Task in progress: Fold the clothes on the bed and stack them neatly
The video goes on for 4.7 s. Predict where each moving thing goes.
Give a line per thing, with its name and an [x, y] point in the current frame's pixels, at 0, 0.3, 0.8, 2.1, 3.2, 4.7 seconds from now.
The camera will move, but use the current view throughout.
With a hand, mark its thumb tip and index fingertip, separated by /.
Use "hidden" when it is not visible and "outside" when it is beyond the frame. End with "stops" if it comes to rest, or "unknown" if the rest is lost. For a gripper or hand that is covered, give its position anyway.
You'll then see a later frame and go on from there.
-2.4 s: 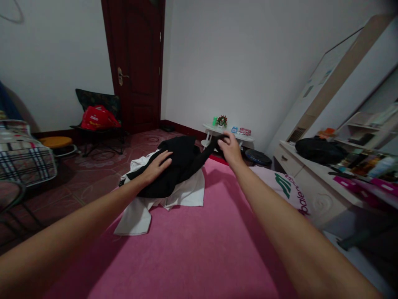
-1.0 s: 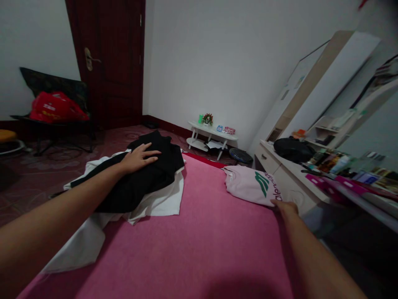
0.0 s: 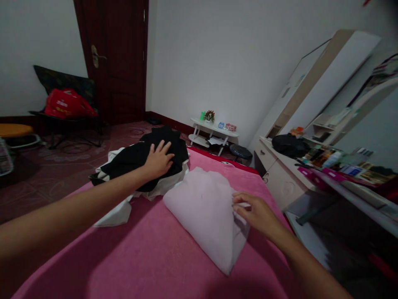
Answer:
light pink sweatshirt with green logo: [206, 213] [209, 217] [170, 242] [175, 248] [215, 253] [219, 250]
left hand: [174, 164]/[176, 157] [200, 192]/[203, 179] [185, 191]/[192, 179] [180, 208]/[181, 203] [163, 198]/[166, 195] [203, 216]/[208, 216]
right hand: [236, 210]/[233, 207] [224, 200]/[224, 187] [175, 280]/[164, 281] [195, 234]/[195, 232] [303, 226]/[296, 221] [266, 219]/[266, 217]

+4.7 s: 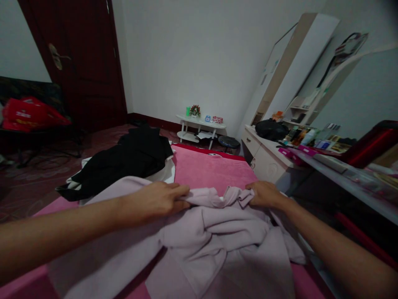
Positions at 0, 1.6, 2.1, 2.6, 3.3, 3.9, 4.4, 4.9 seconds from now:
light pink sweatshirt with green logo: [202, 237] [199, 221] [204, 216] [201, 216] [202, 203] [197, 199] [197, 207] [197, 207]
left hand: [180, 207]/[187, 207] [130, 238]/[138, 246] [197, 251]/[208, 243] [209, 204]/[208, 190] [210, 203]/[209, 189] unknown
right hand: [249, 200]/[249, 198] outside/[278, 298] [267, 227]/[263, 225] [254, 199]/[256, 202] [234, 170]/[233, 165] [227, 165]/[228, 160] [204, 172]/[206, 166] [226, 183]/[224, 175]

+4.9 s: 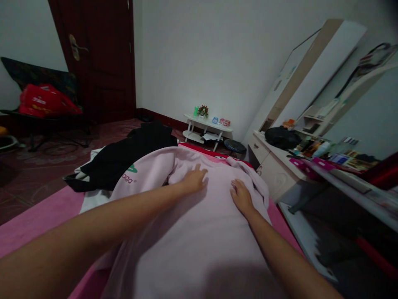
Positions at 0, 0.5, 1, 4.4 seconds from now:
light pink sweatshirt with green logo: [202, 214] [207, 210] [211, 210] [209, 222]
left hand: [205, 183]/[206, 173] [194, 158]/[191, 155] [205, 163]/[206, 148] [205, 247]/[203, 237]
right hand: [233, 189]/[231, 181] [239, 180]/[242, 176] [238, 174]/[245, 167] [231, 200]/[234, 192]

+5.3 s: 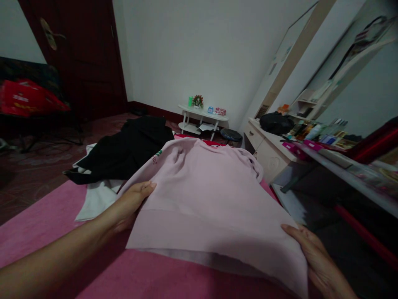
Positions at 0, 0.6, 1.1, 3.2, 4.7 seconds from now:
light pink sweatshirt with green logo: [208, 202] [209, 203] [212, 197] [221, 195] [223, 205]
left hand: [163, 187]/[161, 192] [133, 195]/[128, 176] [131, 125]/[132, 125] [203, 183]/[202, 172] [207, 193]/[206, 179]

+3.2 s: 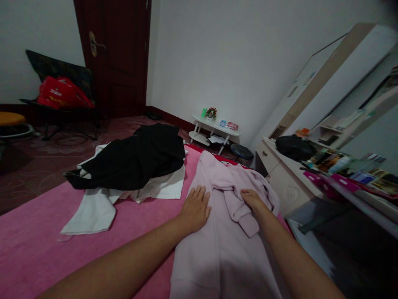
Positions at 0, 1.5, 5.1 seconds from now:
light pink sweatshirt with green logo: [227, 223] [229, 239] [230, 211]
left hand: [211, 208]/[210, 194] [214, 222]/[214, 203] unknown
right hand: [237, 193]/[237, 196] [213, 199]/[210, 191] [245, 248]/[231, 240]

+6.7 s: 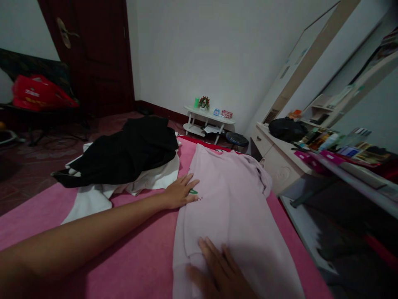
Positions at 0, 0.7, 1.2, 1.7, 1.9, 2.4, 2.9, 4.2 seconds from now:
light pink sweatshirt with green logo: [231, 216] [233, 220] [215, 226] [217, 216] [217, 216] [217, 207] [213, 218] [205, 237]
left hand: [197, 197]/[199, 181] [188, 208]/[195, 195] [157, 239]/[169, 227] [206, 194]/[209, 183] [209, 196]/[212, 182] [210, 195]/[212, 181] [205, 188]/[211, 181] [207, 145]/[207, 144]
right hand: [204, 280]/[191, 264] [214, 285]/[189, 253] unknown

